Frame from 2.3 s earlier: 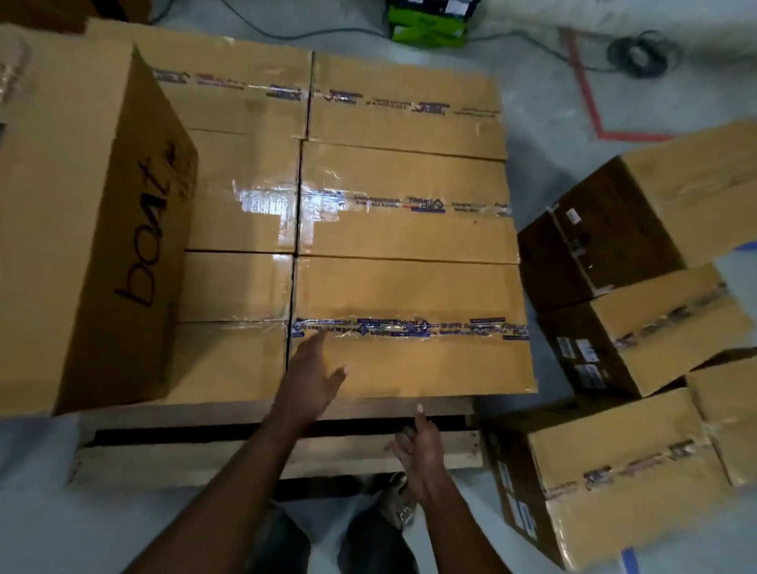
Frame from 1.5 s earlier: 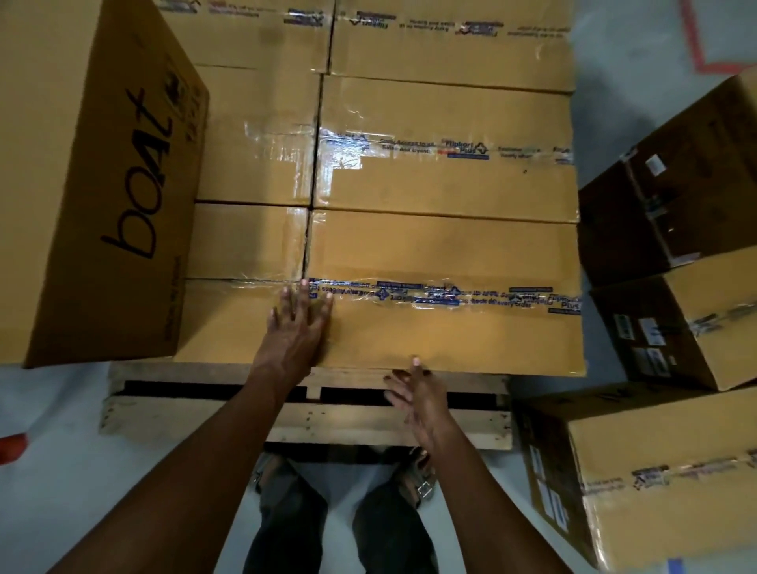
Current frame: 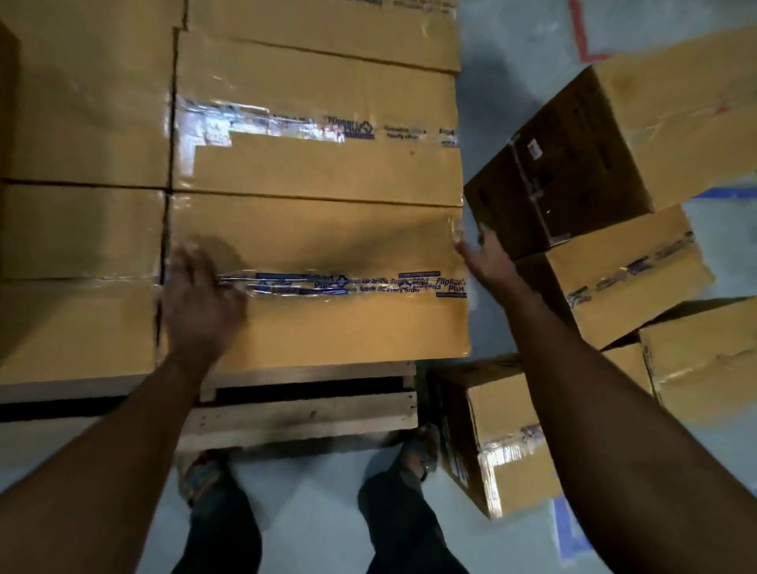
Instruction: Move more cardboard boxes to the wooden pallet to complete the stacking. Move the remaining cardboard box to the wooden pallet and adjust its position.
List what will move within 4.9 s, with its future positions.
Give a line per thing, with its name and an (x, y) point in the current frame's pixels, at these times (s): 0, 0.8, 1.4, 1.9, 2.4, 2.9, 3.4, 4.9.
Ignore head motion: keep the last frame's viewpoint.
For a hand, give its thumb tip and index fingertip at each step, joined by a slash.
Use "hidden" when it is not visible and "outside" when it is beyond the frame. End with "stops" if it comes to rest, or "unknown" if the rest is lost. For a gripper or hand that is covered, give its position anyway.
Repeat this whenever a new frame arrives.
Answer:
left hand: (236, 287)/(193, 256) (226, 194)/(194, 154) (266, 175)/(226, 155) unknown
right hand: (451, 238)/(480, 227) (444, 195)/(445, 200) (445, 166)/(461, 169) unknown

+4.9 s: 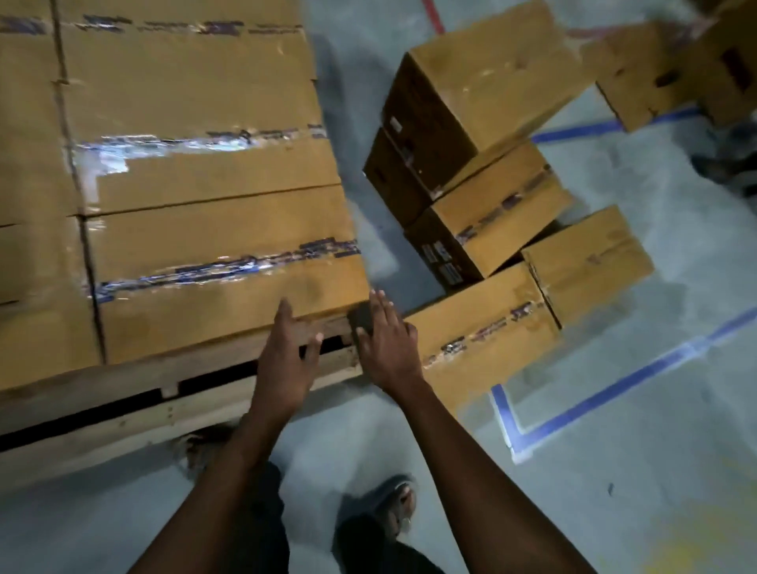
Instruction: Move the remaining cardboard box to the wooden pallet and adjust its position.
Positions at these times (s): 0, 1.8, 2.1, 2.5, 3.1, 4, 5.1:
cardboard box with Flipkart tape and white label: (473, 337) (460, 338) (501, 336) (414, 282) (270, 274) outside (10, 194)
left hand: (319, 335)/(284, 300) (436, 370)/(422, 393) (501, 377)/(470, 395) (493, 469)/(418, 490) outside outside outside
right hand: (361, 327)/(376, 291) (570, 322)/(569, 332) (645, 302)/(641, 315) (639, 187)/(623, 185) (464, 70)/(463, 38) outside outside/(27, 127)

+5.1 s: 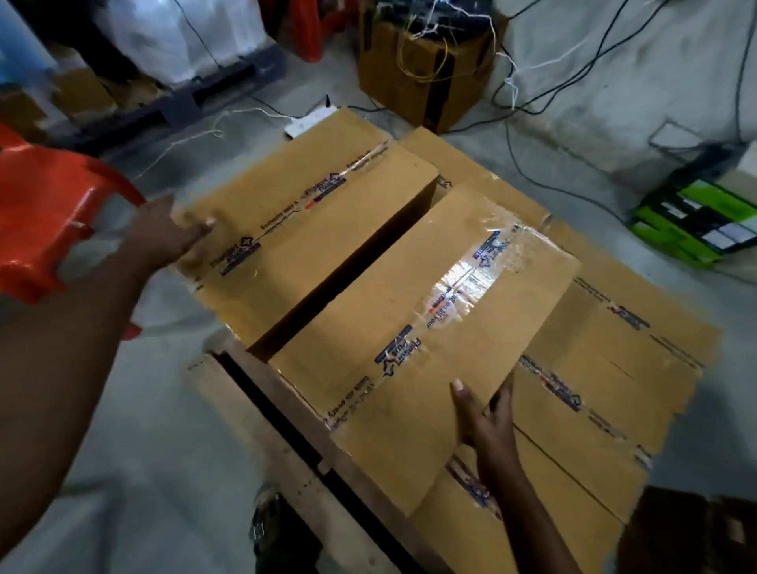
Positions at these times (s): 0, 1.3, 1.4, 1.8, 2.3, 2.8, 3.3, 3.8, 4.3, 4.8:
cardboard box with Flipkart tape and white label: (426, 325) (432, 313) (433, 310) (432, 308) (417, 312) stops
left hand: (217, 219)/(171, 212) (210, 283)/(190, 298) (234, 283)/(210, 298) (245, 281)/(221, 288) (301, 282)/(289, 238) (308, 298)/(306, 260) (317, 441)/(323, 379) outside unknown
right hand: (455, 383)/(504, 356) (318, 463)/(421, 423) (320, 468)/(406, 417) (338, 456)/(405, 412) (336, 407)/(408, 373) (362, 376)/(414, 363) (354, 453)/(404, 414) outside unknown

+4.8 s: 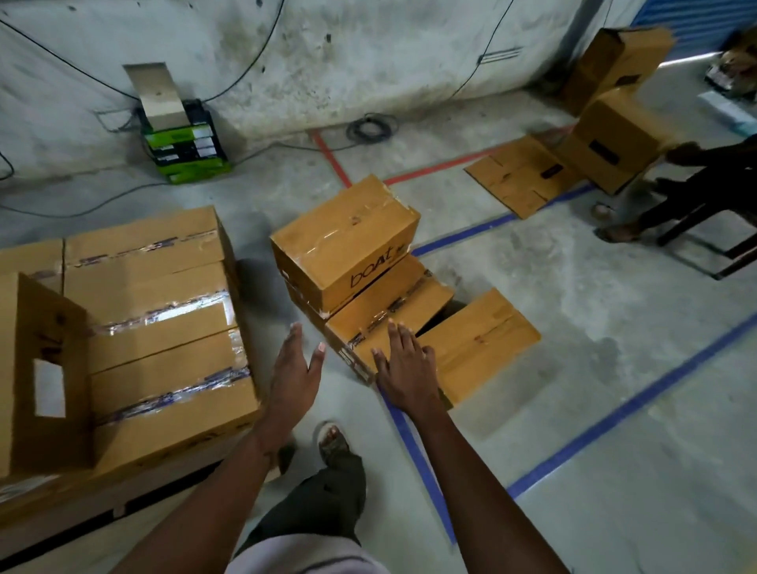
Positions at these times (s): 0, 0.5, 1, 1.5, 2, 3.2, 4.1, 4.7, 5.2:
boAt cardboard box with clear tape: (345, 240) (345, 240) (343, 241) (345, 238) (324, 234) (137, 337) (104, 349) (97, 357) (110, 355)
left hand: (324, 345)/(299, 324) (331, 253)/(305, 244) (320, 246)/(292, 259) (318, 243)/(301, 257) (291, 242)/(271, 278) (124, 396)/(113, 432) (121, 406)/(94, 439) (44, 446)/(33, 484) (4, 460)/(16, 461)
right hand: (377, 347)/(393, 324) (401, 229)/(415, 219) (393, 216)/(403, 205) (387, 210)/(406, 202) (365, 175)/(379, 168) (144, 258)/(153, 229) (110, 278)/(113, 260) (77, 278)/(84, 251) (21, 286)/(21, 277)

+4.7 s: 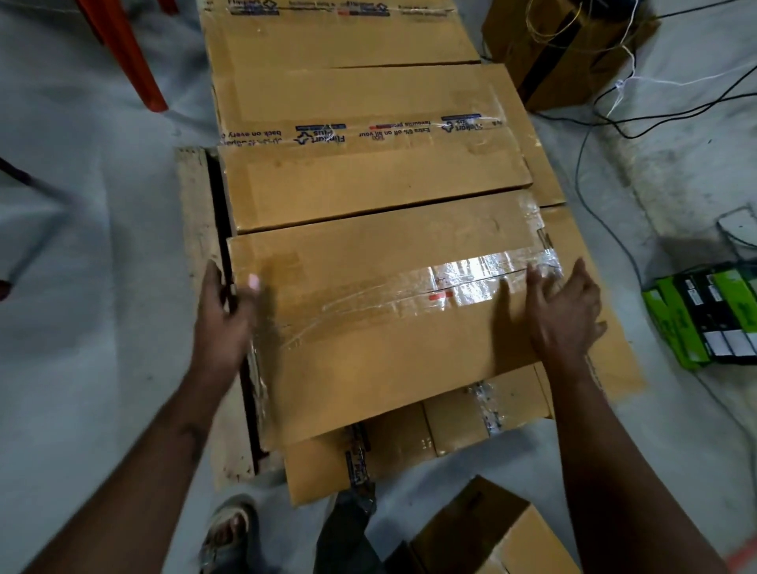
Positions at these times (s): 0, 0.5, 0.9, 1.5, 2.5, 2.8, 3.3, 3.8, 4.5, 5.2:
boAt cardboard box with clear tape: (396, 308) (402, 309) (402, 305) (419, 302) (519, 258) stops
left hand: (255, 275)/(216, 258) (255, 224)/(263, 228) (250, 220)/(254, 237) (337, 270)/(311, 225) outside outside outside outside unknown
right hand: (535, 267)/(581, 264) (513, 191)/(526, 186) (513, 190)/(532, 178) (426, 298)/(448, 262) outside outside outside outside unknown

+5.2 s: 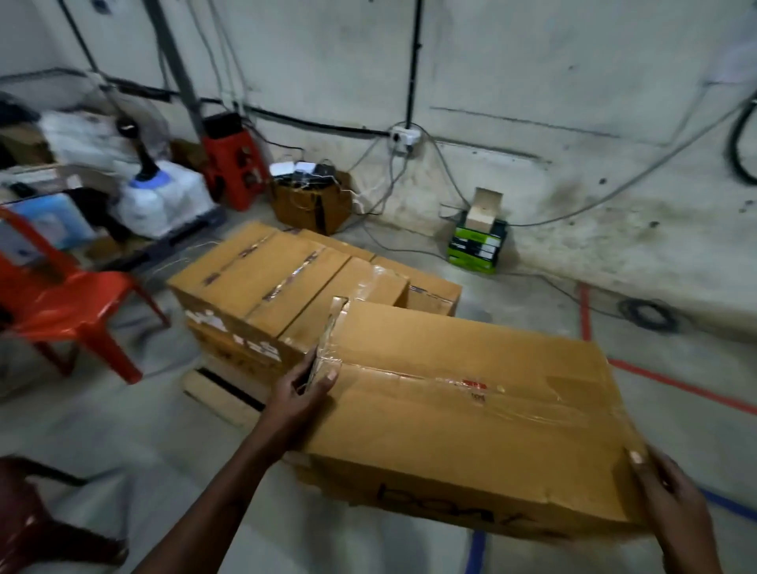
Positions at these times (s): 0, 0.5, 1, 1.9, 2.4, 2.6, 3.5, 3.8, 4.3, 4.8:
dented boAt cardboard box with clear tape: (467, 408) hidden hidden (251, 253) (258, 241) (281, 239) (329, 259) (326, 260) (341, 215) (339, 183)

